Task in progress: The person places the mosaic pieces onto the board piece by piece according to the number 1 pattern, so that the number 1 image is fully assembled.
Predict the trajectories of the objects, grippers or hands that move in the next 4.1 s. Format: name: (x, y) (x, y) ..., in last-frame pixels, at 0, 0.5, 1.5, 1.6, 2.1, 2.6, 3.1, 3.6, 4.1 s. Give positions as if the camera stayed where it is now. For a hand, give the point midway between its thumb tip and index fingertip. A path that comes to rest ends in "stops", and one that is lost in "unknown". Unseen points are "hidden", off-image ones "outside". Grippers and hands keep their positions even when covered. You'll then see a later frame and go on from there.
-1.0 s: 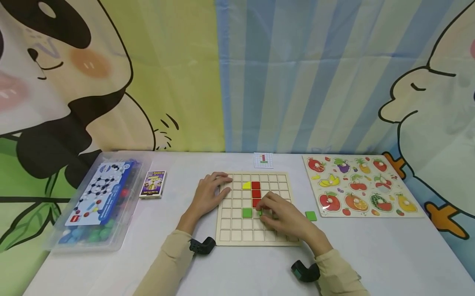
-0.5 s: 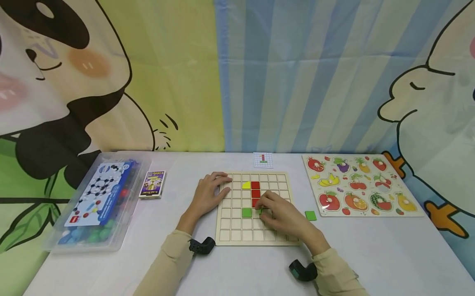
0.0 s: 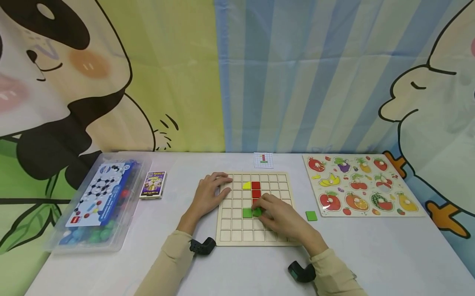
green square mosaic tile: (311, 215) (311, 215) (311, 215) (311, 215) (312, 216) (312, 217) (312, 218) (294, 216) (279, 216)
right hand: (253, 216) (253, 217) (267, 222) (273, 221) (298, 218) (306, 221) (306, 222) (290, 219) (275, 220)

